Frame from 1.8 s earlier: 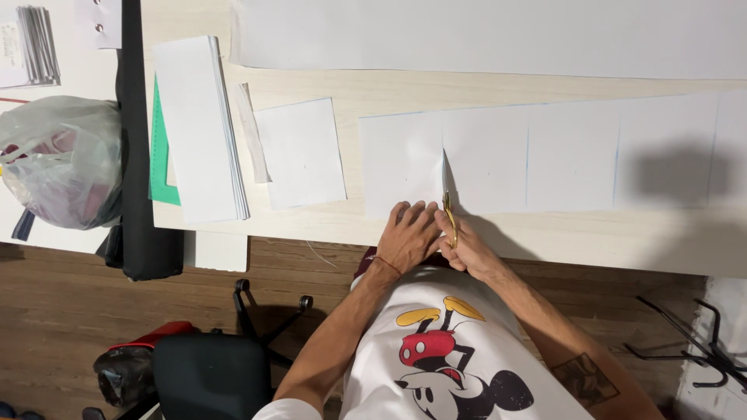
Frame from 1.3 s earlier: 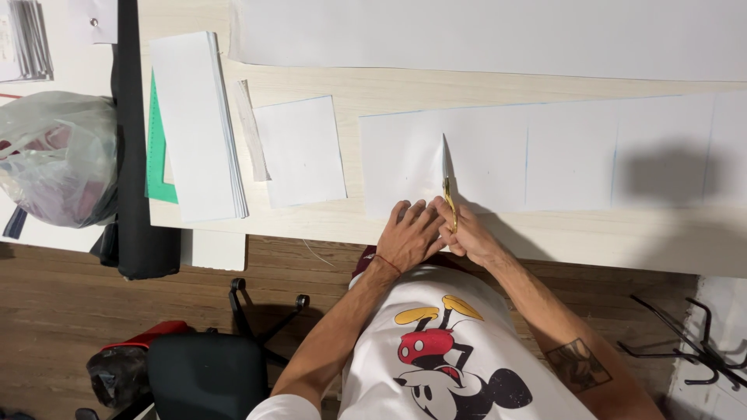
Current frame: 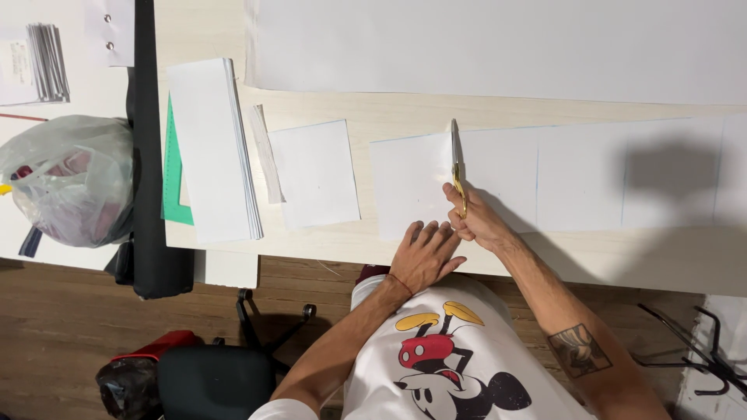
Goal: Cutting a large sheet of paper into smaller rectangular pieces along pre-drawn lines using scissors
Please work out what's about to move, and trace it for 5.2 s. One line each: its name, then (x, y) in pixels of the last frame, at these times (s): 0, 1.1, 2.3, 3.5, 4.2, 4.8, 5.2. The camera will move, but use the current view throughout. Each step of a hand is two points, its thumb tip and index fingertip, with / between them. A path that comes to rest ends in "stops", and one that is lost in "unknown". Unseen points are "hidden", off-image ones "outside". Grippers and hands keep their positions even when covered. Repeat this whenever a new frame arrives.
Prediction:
gold-handled scissors: (458, 173) (536, 274) (539, 265) (541, 241) (547, 227) (547, 220) (550, 216)
long white paper strip with blue lines: (560, 177) (617, 163) stops
left hand: (466, 259)/(461, 232) (541, 238)/(536, 237) (548, 242)/(538, 242) (545, 243)/(536, 244) (542, 241)/(530, 244) (540, 238)/(529, 239) (542, 253)/(536, 234)
right hand: (447, 180)/(447, 200) (540, 294)/(516, 303) (535, 280)/(530, 301) (538, 255)/(526, 275) (547, 239)/(530, 260) (543, 229)/(534, 251) (549, 223)/(536, 248)

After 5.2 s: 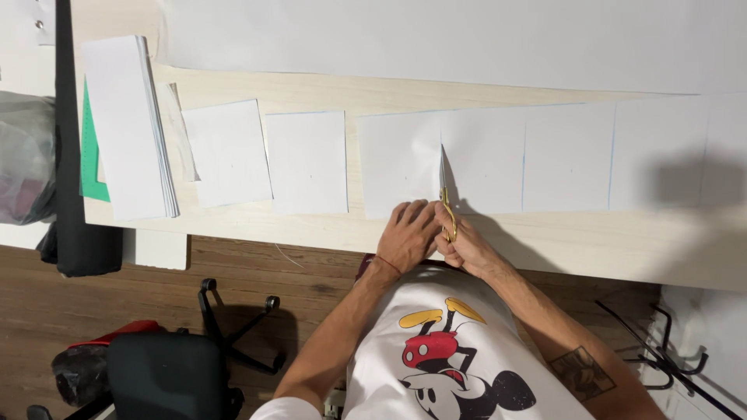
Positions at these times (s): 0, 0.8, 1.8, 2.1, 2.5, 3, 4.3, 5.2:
gold-handled scissors: (445, 195) (444, 169) (454, 158) (503, 248) (532, 265) (535, 251) (525, 246) (525, 225)
long white paper strip with blue lines: (551, 157) (551, 157) (594, 155) (594, 155) (594, 155) (609, 151) (609, 156) (617, 158)
white paper rectangle: hidden hidden (398, 160) (376, 154) stops
left hand: (445, 233)/(442, 215) (451, 236)/(444, 215) (449, 235)/(446, 208) (446, 219)/(438, 188) (507, 220)/(506, 211) (529, 217)/(524, 216) stops
right hand: (441, 200)/(434, 227) (436, 173)/(436, 197) (454, 165)/(441, 186) (506, 257)/(490, 267) (536, 274)/(525, 299) (527, 261)/(542, 306) (517, 259)/(520, 290) (527, 236)/(514, 258)

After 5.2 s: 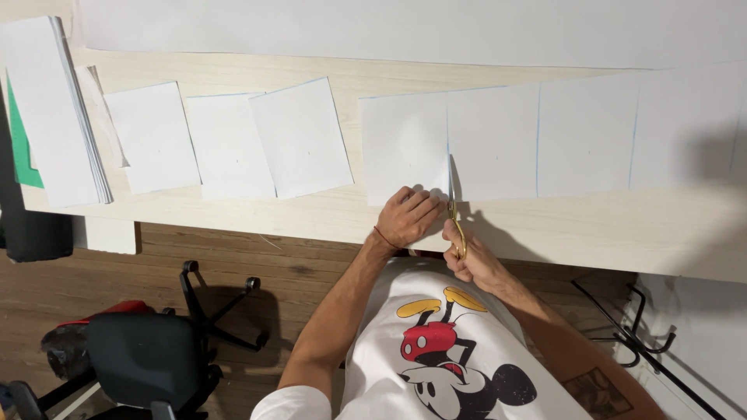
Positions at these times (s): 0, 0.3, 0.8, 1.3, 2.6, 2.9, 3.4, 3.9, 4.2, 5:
gold-handled scissors: (453, 209) (452, 204) (451, 193) (451, 192) (450, 146) (449, 143) (449, 136) (457, 176) (510, 233) (527, 249)
long white paper strip with blue lines: (553, 138) (554, 136) (555, 138) (559, 137) (558, 135) (557, 135) (557, 136) (606, 127) (606, 127) (645, 130)
white paper rectangle: hidden hidden hidden hidden hidden hidden (403, 149) (379, 140) stops
left hand: (443, 206)/(440, 206) (444, 205)/(441, 205) (443, 204)/(437, 207) (450, 223)/(443, 206) (456, 227)/(451, 204) (455, 228)/(452, 203) (454, 228)/(450, 202) (442, 215)/(440, 183) (472, 203)/(473, 184) (534, 206)/(522, 192)
right hand: (452, 221)/(443, 243) (449, 216)/(442, 239) (445, 200)/(440, 227) (442, 196)/(442, 225) (444, 151)/(443, 178) (438, 152)/(439, 173) (443, 141)/(439, 167) (459, 187)/(449, 212) (510, 249)/(501, 263) (521, 272)/(510, 278)

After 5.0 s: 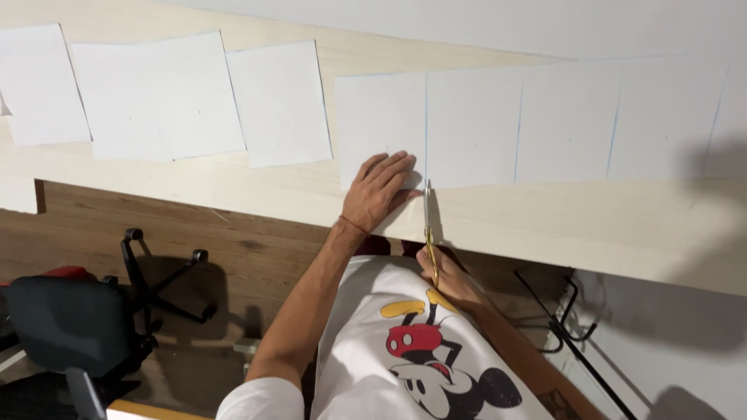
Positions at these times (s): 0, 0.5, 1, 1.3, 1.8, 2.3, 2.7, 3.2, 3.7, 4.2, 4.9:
gold-handled scissors: (430, 234) (429, 229) (431, 225) (431, 224) (430, 212) (428, 203) (425, 193) (422, 183) (421, 172) (422, 147) (417, 123)
left hand: (423, 190)/(414, 176) (419, 190)/(409, 178) (414, 201)/(409, 200) (410, 201)/(408, 202) (411, 200)/(407, 202) (408, 199)/(402, 204) (406, 196)/(402, 201) (421, 207)/(419, 192) (426, 217)/(419, 196) (427, 217)/(419, 198) (428, 218)/(423, 193)
right hand: (418, 257)/(414, 262) (420, 247)/(419, 264) (426, 242)/(423, 266) (423, 238)/(427, 280) (427, 224)/(419, 257) (418, 218)/(417, 242) (419, 201)/(413, 227) (414, 184)/(425, 232) (408, 173)/(416, 214) (412, 156)/(417, 183) (408, 131)/(412, 157)

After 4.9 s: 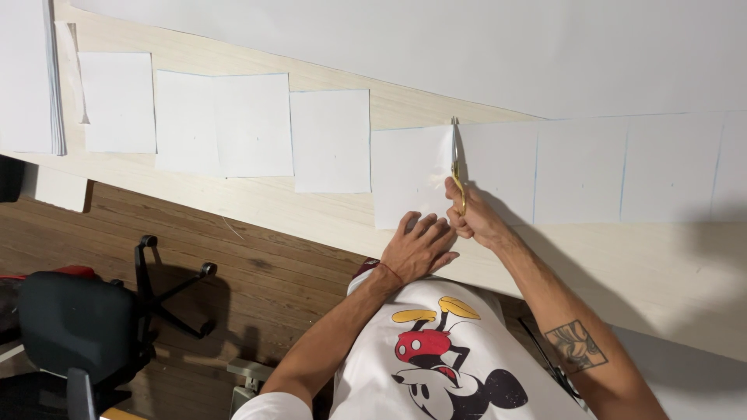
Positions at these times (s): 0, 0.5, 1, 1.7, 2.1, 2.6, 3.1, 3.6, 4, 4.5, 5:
gold-handled scissors: (455, 168) (465, 192) (511, 300) (520, 280) (516, 275) (506, 269) (505, 268) (509, 266) (513, 261) (515, 255) (534, 254)
long white paper strip with blue lines: (560, 170) (611, 181) (611, 181) (601, 186) stops
white paper rectangle: hidden (412, 178) (409, 172) (397, 159) stops
left hand: (458, 254)/(454, 230) (452, 254)/(455, 232) (457, 231)/(462, 193) (513, 247)/(509, 244) (513, 245)/(511, 244) (516, 247)/(512, 245) (516, 248)/(513, 245) (516, 252)/(511, 249) (513, 251)/(510, 247) stops
right hand: (448, 174)/(447, 197) (467, 201)/(458, 225) (511, 312)/(491, 330) (515, 291)/(528, 335) (510, 285)/(524, 330) (506, 281)/(483, 297) (505, 282)/(481, 297) (508, 279)/(492, 297) (513, 273)/(499, 289) (510, 268)/(497, 283) (523, 251)/(541, 302)

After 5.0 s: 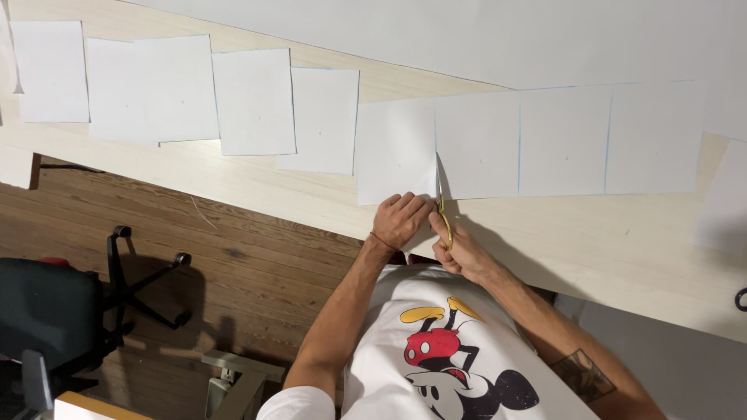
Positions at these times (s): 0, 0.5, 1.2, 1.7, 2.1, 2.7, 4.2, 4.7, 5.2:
gold-handled scissors: (441, 203) (440, 191) (442, 187) (438, 177) (437, 160) (433, 139) (502, 275) (506, 256) (502, 250)
long white paper strip with blue lines: (523, 142) (522, 141) (524, 139) (520, 128) (519, 128) (518, 126) (546, 164) stops
left hand: (431, 203)/(431, 204) (431, 202)/(423, 211) (444, 223)/(444, 192) (449, 231)/(443, 188) (453, 231)/(439, 192) (452, 231)/(443, 188) (426, 226)/(416, 182) (489, 218)/(487, 216) (495, 215)/(491, 217)
right hand: (430, 200)/(449, 251) (434, 185)/(449, 237) (436, 189)/(437, 218) (431, 178)/(422, 210) (427, 162)/(434, 192) (426, 143)/(428, 167) (503, 294)/(481, 294) (496, 258)/(506, 311) (497, 254)/(489, 304)

